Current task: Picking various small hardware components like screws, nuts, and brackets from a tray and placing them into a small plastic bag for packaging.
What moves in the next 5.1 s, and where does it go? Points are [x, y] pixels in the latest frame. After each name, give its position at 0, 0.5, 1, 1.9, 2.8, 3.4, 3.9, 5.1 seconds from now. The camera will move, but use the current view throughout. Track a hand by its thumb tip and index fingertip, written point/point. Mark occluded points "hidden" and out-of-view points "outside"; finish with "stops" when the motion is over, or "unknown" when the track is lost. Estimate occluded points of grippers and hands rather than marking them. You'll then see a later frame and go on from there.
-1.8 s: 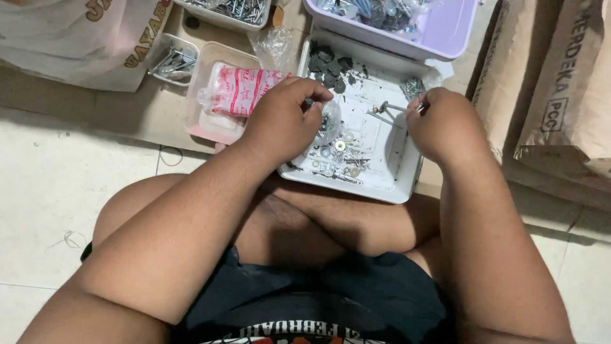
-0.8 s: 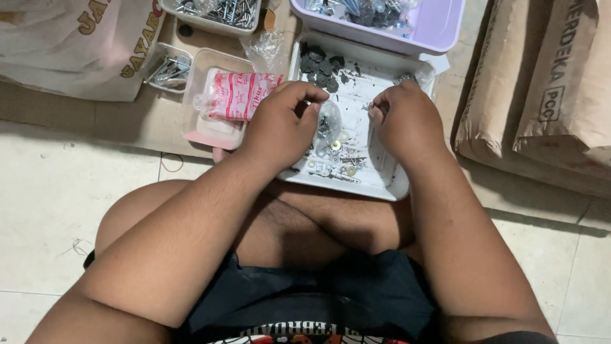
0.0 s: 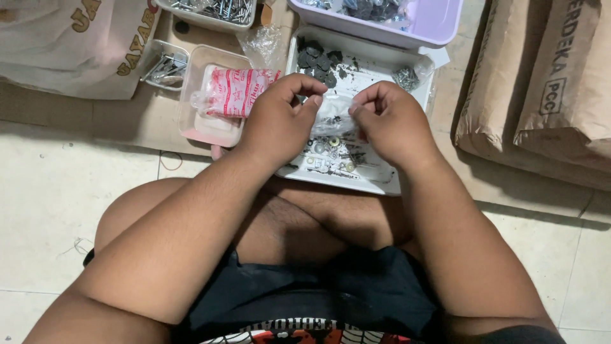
small clear plastic bag of hardware: [333, 117] [335, 112] [346, 122] [346, 128] [349, 130] [358, 156] [387, 138] [361, 143]
left hand: [315, 101]/[324, 91] [309, 94]/[321, 85] [325, 122]/[338, 100] [318, 101]/[339, 105] [324, 115]/[324, 107] [368, 172]/[376, 107] [312, 94]/[308, 78] [339, 130]/[355, 112]
right hand: [358, 114]/[353, 108] [361, 112]/[363, 106] [361, 110]/[366, 107] [339, 141]/[330, 122] [350, 137]/[338, 136] [356, 148]/[357, 168] [383, 130]/[376, 136] [364, 150]/[354, 157]

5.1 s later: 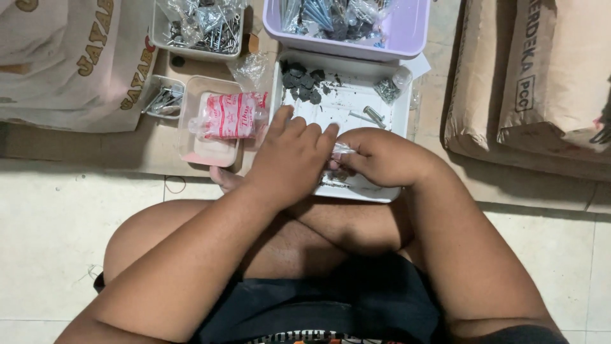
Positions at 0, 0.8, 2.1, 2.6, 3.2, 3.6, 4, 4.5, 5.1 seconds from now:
small clear plastic bag of hardware: [342, 154] [349, 152] [333, 148] [331, 149] [332, 149] [329, 143] [327, 138] [325, 137] [323, 141]
left hand: [318, 143]/[332, 124] [305, 135]/[298, 134] [318, 143]/[324, 127] [323, 155]/[316, 134] [320, 151]/[316, 132] [309, 136]/[315, 121] [310, 133]/[310, 125] [306, 130]/[304, 121] [308, 136]/[305, 126]
right hand: [346, 160]/[338, 167] [343, 139]/[344, 160] [331, 138]/[333, 148] [326, 149]/[324, 160] [325, 144]/[325, 151] [321, 138]/[318, 136] [323, 135]/[330, 118] [328, 129]/[335, 128] [320, 136]/[332, 136]

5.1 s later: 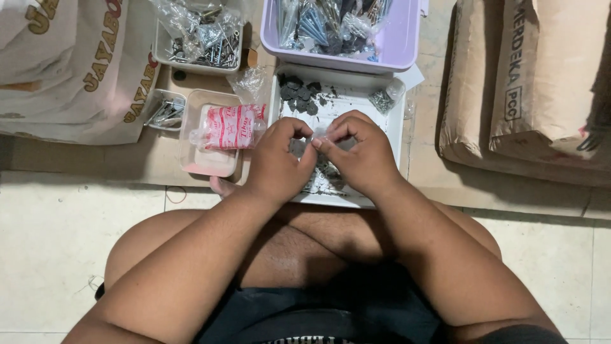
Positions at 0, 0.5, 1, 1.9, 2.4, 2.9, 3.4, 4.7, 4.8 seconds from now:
left hand: [308, 144]/[305, 135] [303, 146]/[310, 144] [304, 144]/[313, 142] [309, 137]/[310, 130] [309, 133]/[316, 129] [319, 141]/[313, 130] [314, 149]/[314, 145] [306, 141]/[304, 141] [307, 142]/[305, 142]
right hand: [320, 144]/[331, 144] [326, 143]/[318, 133] [324, 140]/[322, 123] [321, 142]/[316, 126] [327, 139]/[329, 113] [331, 138]/[331, 119] [329, 145]/[324, 127] [325, 152]/[323, 143] [325, 154]/[323, 144]

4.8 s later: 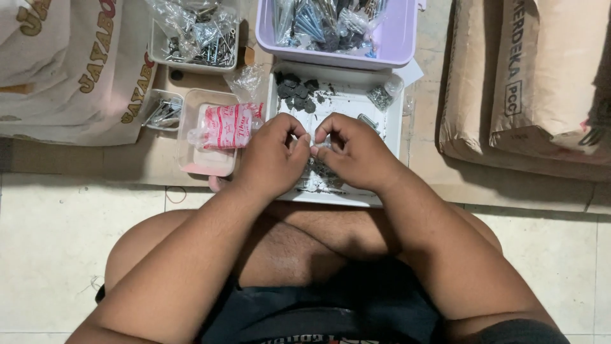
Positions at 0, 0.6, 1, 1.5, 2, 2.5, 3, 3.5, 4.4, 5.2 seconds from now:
left hand: [302, 140]/[300, 140] [308, 143]/[311, 139] [309, 144]/[312, 139] [310, 144]/[306, 140] [303, 139]/[302, 145] [309, 142]/[308, 148] [307, 144]/[305, 149] [303, 148]/[298, 143] [311, 145]/[314, 138] [310, 151]/[314, 147]
right hand: [320, 151]/[318, 142] [328, 160]/[322, 142] [333, 150]/[326, 141] [327, 144]/[322, 134] [321, 148]/[315, 140] [326, 150]/[319, 143] [322, 146]/[321, 141] [324, 150]/[314, 143] [327, 138]/[323, 136] [326, 143]/[322, 146]

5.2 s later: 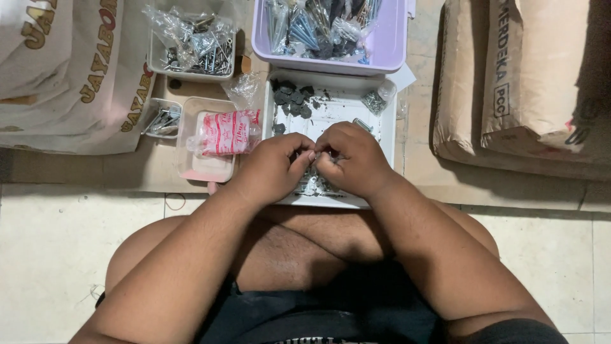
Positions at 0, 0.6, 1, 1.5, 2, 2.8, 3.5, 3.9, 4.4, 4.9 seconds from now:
left hand: [309, 155]/[313, 152] [306, 150]/[307, 148] [303, 149]/[305, 150] [300, 149]/[303, 151] [307, 157]/[310, 155] [289, 141]/[294, 135] [313, 148]/[314, 149] [304, 147]/[302, 144] [296, 138]/[298, 131] [314, 154]/[314, 143]
right hand: [324, 147]/[320, 150] [321, 155]/[317, 146] [317, 157]/[318, 150] [322, 158]/[319, 153] [329, 165]/[325, 161] [334, 161]/[331, 161] [324, 161]/[331, 158] [322, 160]/[323, 146] [320, 168]/[320, 156] [325, 162]/[321, 148]

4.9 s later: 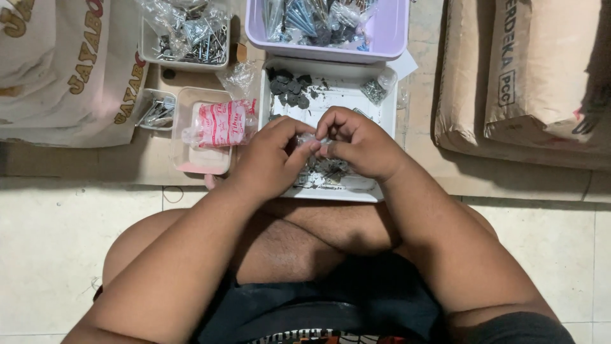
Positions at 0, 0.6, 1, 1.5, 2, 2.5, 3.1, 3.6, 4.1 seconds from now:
small clear plastic bag of hardware: [317, 149] [314, 148] [315, 148] [318, 143] [325, 144] [320, 142] [312, 138] [319, 120] [315, 110]
left hand: [312, 145]/[312, 134] [301, 136]/[305, 136] [298, 132]/[298, 134] [307, 141]/[309, 132] [301, 141]/[311, 134] [302, 128]/[304, 116] [303, 130]/[300, 122] [309, 141]/[291, 100] [311, 146]/[305, 109]
right hand: [323, 154]/[319, 139] [319, 148]/[326, 143] [316, 148]/[315, 138] [318, 153]/[320, 138] [324, 151]/[324, 140] [332, 149]/[325, 118] [334, 151]/[319, 123] [330, 140]/[330, 114] [321, 131]/[329, 106]

